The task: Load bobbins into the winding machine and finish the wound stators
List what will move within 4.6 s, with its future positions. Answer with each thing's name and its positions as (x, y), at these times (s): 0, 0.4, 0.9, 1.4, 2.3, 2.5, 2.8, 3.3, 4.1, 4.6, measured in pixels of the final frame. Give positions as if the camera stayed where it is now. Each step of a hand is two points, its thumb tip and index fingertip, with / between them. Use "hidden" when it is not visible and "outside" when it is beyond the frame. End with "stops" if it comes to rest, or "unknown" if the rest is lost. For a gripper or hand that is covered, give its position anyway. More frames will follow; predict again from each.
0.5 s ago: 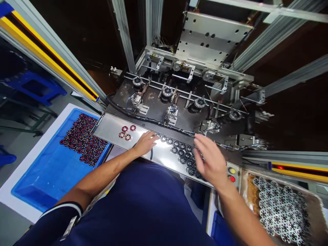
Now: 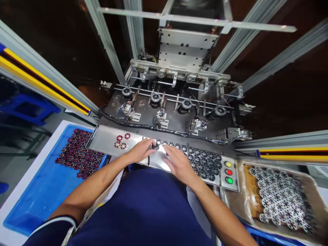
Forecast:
dark gray unwound bobbin: (155, 146) (154, 153) (170, 149) (223, 109) (220, 111) (218, 112) (219, 111) stops
left hand: (157, 150)/(156, 146) (154, 157)/(154, 148) (155, 162)/(157, 146) (140, 142)/(136, 135) (136, 144)/(133, 136) (128, 144)/(124, 138) (114, 138)/(109, 132) (110, 137)/(110, 135) (113, 136)/(111, 134) (115, 137)/(113, 134)
right hand: (166, 159)/(162, 149) (160, 161)/(155, 150) (181, 153)/(173, 158) (229, 110)/(225, 110) (227, 115)/(222, 112) (231, 123)/(221, 111) (229, 120)/(221, 110) (229, 183)/(243, 178) (223, 178)/(235, 176) (223, 173)/(230, 168)

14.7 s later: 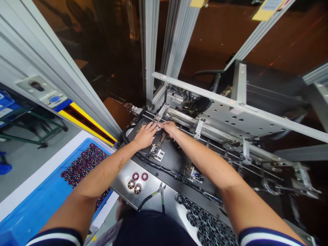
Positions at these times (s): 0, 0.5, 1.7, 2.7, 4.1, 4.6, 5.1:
left hand: (153, 137)/(159, 128) (152, 139)/(158, 129) (182, 156)/(191, 145) (221, 176)/(228, 166) (259, 199)/(274, 194) (252, 201)/(281, 198) (257, 203)/(283, 200)
right hand: (157, 123)/(159, 122) (200, 152)/(200, 151) (188, 137)/(189, 136) (232, 166)/(232, 165) (283, 197)/(287, 196) unknown

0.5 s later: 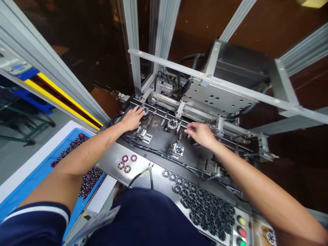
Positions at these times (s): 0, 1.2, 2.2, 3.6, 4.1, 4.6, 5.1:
left hand: (140, 123)/(145, 113) (168, 136)/(176, 126) (200, 149)/(206, 140) (230, 164)/(242, 159) (226, 168)/(249, 163) stops
right hand: (182, 130)/(183, 129) (174, 119)/(175, 119) (211, 141)/(212, 141) (250, 162)/(253, 160) unknown

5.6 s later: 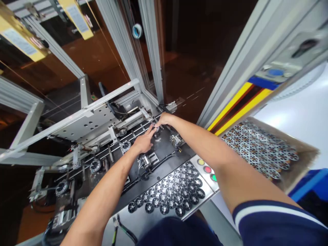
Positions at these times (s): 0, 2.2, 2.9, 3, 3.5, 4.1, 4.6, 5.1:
copper-wound stator: hidden outside (91, 245) (88, 245) outside outside outside outside
right hand: (153, 120)/(156, 119) (209, 190)/(209, 176) (216, 200)/(215, 191) (217, 200)/(215, 190) outside outside outside outside

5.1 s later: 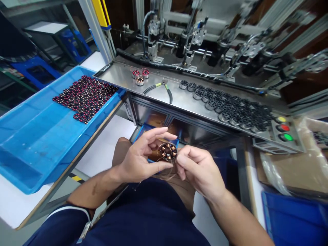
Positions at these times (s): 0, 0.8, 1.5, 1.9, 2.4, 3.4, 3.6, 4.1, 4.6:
copper-wound stator: (167, 153) (170, 152) (171, 156) (169, 157) (164, 153) (165, 155) (165, 156) (167, 156) (171, 161)
left hand: (171, 166)/(168, 129) (168, 167)/(167, 133) (172, 164)/(173, 143) (170, 163)/(173, 145) (170, 164)/(169, 142) (168, 165)/(174, 145) (168, 166)/(175, 145) (171, 170)/(175, 148) (176, 179)/(179, 152)
right hand: (178, 155)/(181, 166) (179, 155)/(182, 162) (176, 157)/(179, 159) (177, 157)/(183, 151) (177, 158)/(181, 152) (181, 161)/(181, 157) (179, 160)/(177, 160) (176, 171)/(182, 153) (178, 172)/(177, 172)

